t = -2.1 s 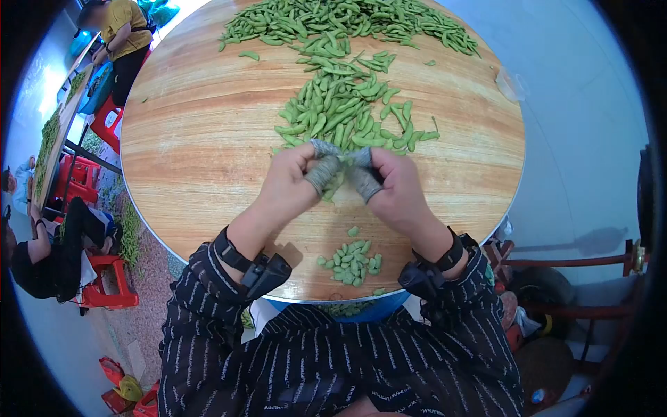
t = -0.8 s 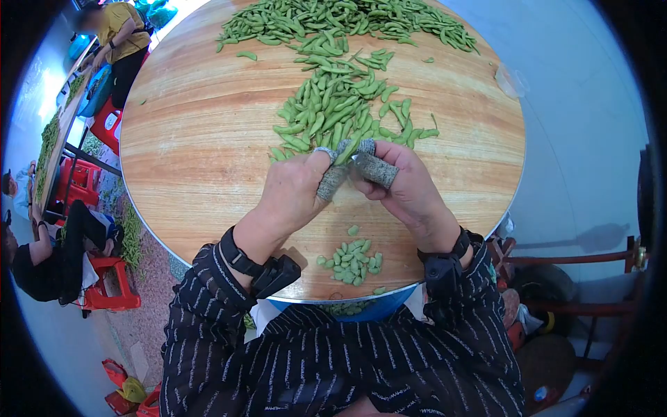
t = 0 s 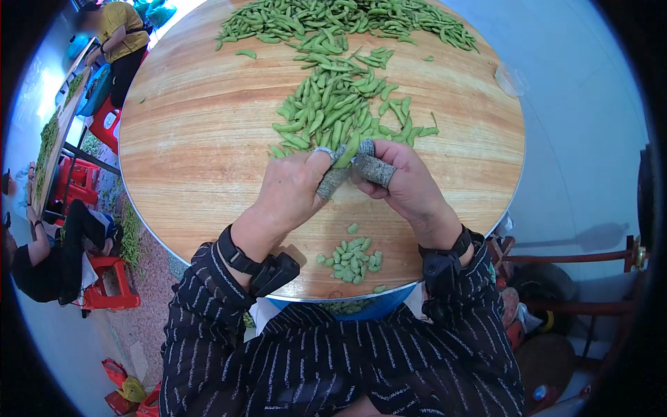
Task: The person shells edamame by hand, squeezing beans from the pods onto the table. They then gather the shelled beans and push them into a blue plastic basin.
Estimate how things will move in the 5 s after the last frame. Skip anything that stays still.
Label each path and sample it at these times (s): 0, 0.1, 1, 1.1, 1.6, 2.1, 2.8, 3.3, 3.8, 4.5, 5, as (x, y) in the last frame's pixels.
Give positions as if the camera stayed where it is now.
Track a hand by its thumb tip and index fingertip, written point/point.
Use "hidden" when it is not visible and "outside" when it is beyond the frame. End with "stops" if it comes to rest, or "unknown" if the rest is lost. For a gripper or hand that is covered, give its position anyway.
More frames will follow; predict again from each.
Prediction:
green edamame pod: (348, 152) (349, 152) (346, 150) (346, 153) (346, 150) (346, 152) (346, 172) (356, 213) (361, 226) (405, 206) (405, 206)
left hand: (336, 178)/(323, 168) (338, 179)/(326, 171) (339, 177)/(333, 162) (337, 177)/(333, 164) (331, 152)/(341, 160) (333, 155)/(345, 179) (332, 195)/(335, 200) (347, 261)/(346, 268) (341, 268)/(352, 281) (349, 260)/(351, 263) (347, 257)/(346, 253)
right hand: (359, 164)/(351, 162) (359, 164)/(352, 160) (357, 159)/(349, 156) (356, 159)/(346, 159) (357, 162)/(349, 158) (350, 167)/(346, 166) (353, 201)/(349, 188) (364, 268)/(359, 266) (376, 263)/(367, 259) (365, 269)/(359, 262) (358, 266)/(351, 259)

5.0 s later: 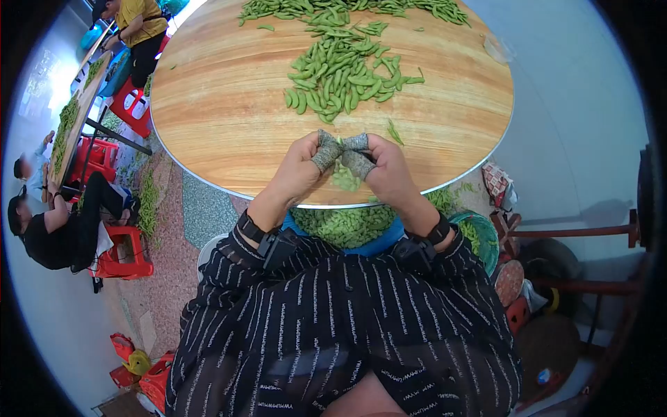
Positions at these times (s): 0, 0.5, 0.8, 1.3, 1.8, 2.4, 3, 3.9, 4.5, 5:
left hand: (340, 150)/(340, 149) (333, 142)/(330, 141) (336, 145)/(333, 143) (335, 156)/(335, 146) (334, 172)/(340, 164) (319, 232)/(325, 224) (377, 207)/(381, 196) (353, 196)/(353, 187) (322, 209)/(324, 200) (319, 209)/(320, 199)
right hand: (349, 159)/(343, 152) (350, 159)/(344, 149) (350, 156)/(344, 150) (348, 154)/(345, 151) (407, 177)/(405, 170) (386, 222)/(384, 219) (406, 207)/(406, 197) (399, 221)/(397, 220) (391, 220)/(388, 216) (442, 220)/(447, 218)

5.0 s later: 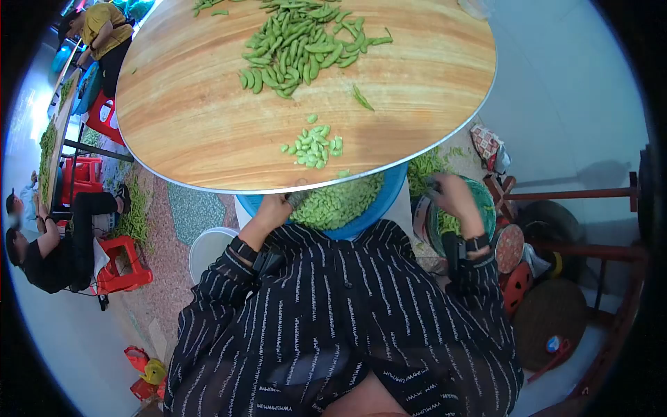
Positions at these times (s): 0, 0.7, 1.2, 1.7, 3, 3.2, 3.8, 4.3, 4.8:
green edamame pod: (362, 98) (395, 105) hidden hidden hidden hidden hidden hidden hidden
small bunch of edamame pods: hidden hidden (239, 77) (243, 69) (228, 83) (226, 84) (219, 84) stops
left hand: (295, 193)/(295, 182) (305, 194)/(304, 180) (321, 138)/(321, 111) (268, 95)/(258, 82) (232, 104)/(232, 94) (229, 100)/(231, 90) (285, 115)/(287, 111) (292, 132)/(292, 119) (307, 132)/(298, 125)
right hand: (431, 192)/(436, 188) (415, 112)/(413, 108) (486, 150)/(486, 140) (344, 121)/(337, 106) (328, 129)/(315, 110) (323, 132)/(312, 114) (308, 117)/(299, 113) (313, 118)/(305, 115) (314, 118)/(308, 111)

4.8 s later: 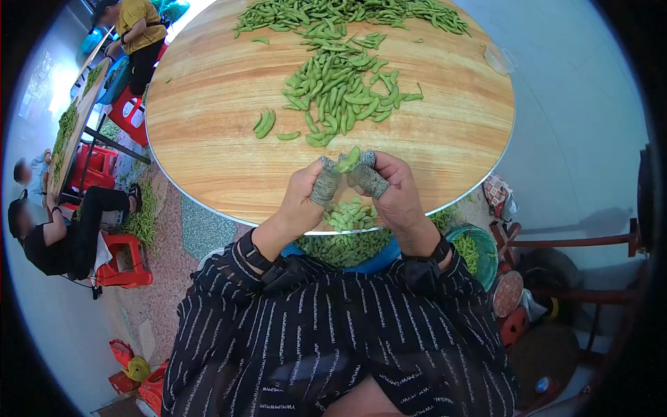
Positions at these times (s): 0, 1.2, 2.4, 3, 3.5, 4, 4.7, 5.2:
green edamame pod: hidden hidden (348, 155) (362, 160) (363, 162) (355, 165) (354, 156) (360, 163)
left hand: (346, 187)/(338, 178) (332, 181)/(338, 164) (338, 183)/(332, 163) (348, 178)/(350, 177) (342, 184)/(350, 183) (338, 176)/(344, 181) (340, 180)/(344, 180) (342, 176)/(349, 180)
right hand: (354, 176)/(349, 169) (357, 173)/(354, 167) (376, 169)/(367, 162) (360, 179)/(353, 173) (353, 182)/(348, 169) (355, 182)/(354, 171) (349, 177)/(344, 164) (374, 164)/(372, 152)

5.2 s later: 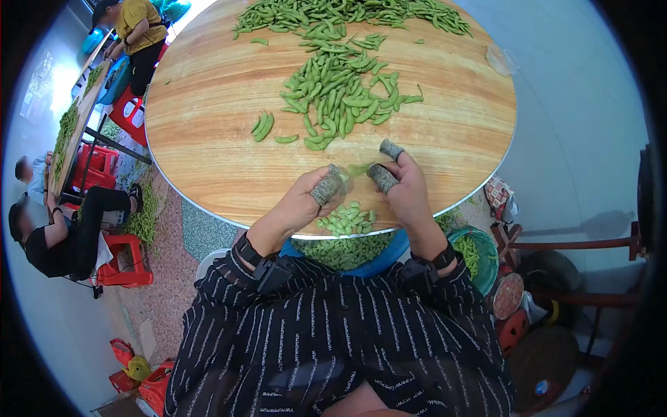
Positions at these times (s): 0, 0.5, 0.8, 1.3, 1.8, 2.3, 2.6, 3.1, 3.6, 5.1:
green edamame pod: (356, 170) (347, 181) (345, 179) (343, 183) (397, 158) stops
green edamame pod: (287, 139) (287, 139) (287, 139) (287, 139) (287, 139) (301, 141) (334, 169) (337, 177) stops
left hand: (339, 181)/(347, 185) (345, 191)/(349, 187) (342, 185)/(346, 189) (346, 184)/(347, 186) (341, 222)/(345, 207) (292, 149)/(290, 139) (325, 184)/(325, 167) (332, 199)/(328, 177) (333, 180)/(336, 177) (331, 166)/(337, 175)
right hand: (372, 169)/(370, 156) (354, 192)/(347, 178) (353, 193)/(347, 181) (355, 191)/(353, 180) (441, 163)/(442, 147) (364, 185)/(360, 169) (350, 180)/(341, 179) (353, 184)/(347, 177) (349, 182)/(344, 174) (349, 188)/(345, 179)

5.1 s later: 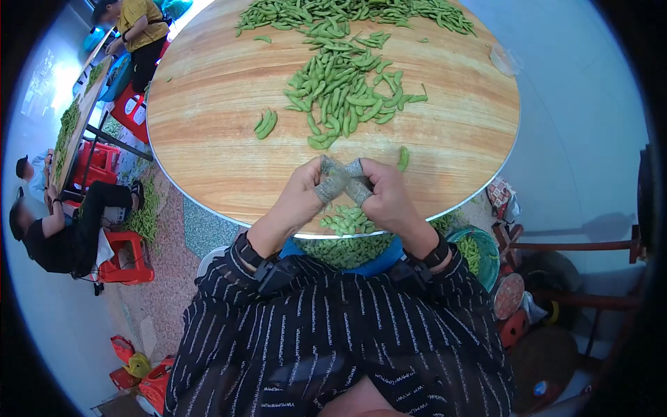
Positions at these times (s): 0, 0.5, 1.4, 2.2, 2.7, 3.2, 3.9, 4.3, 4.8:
green edamame pod: (343, 173) (397, 171) (406, 144) stops
green edamame pod: (316, 144) (316, 144) (340, 176) (342, 181) (340, 175) (333, 182) (336, 184) (338, 175) (339, 180)
left hand: (335, 166)/(341, 175) (335, 199)/(340, 186) (336, 188)/(337, 168) (335, 194)/(335, 175) (330, 177)/(333, 172) (324, 186)/(328, 177) (326, 178)/(335, 174) (331, 170)/(333, 169) (334, 179)/(332, 173)
right hand: (353, 188)/(349, 179) (408, 167)/(408, 155) (352, 185)/(345, 179) (349, 192)/(344, 184) (350, 193)/(346, 182) (351, 197)/(350, 189) (349, 187)/(345, 183) (348, 196)/(339, 180) (355, 191)/(353, 184)

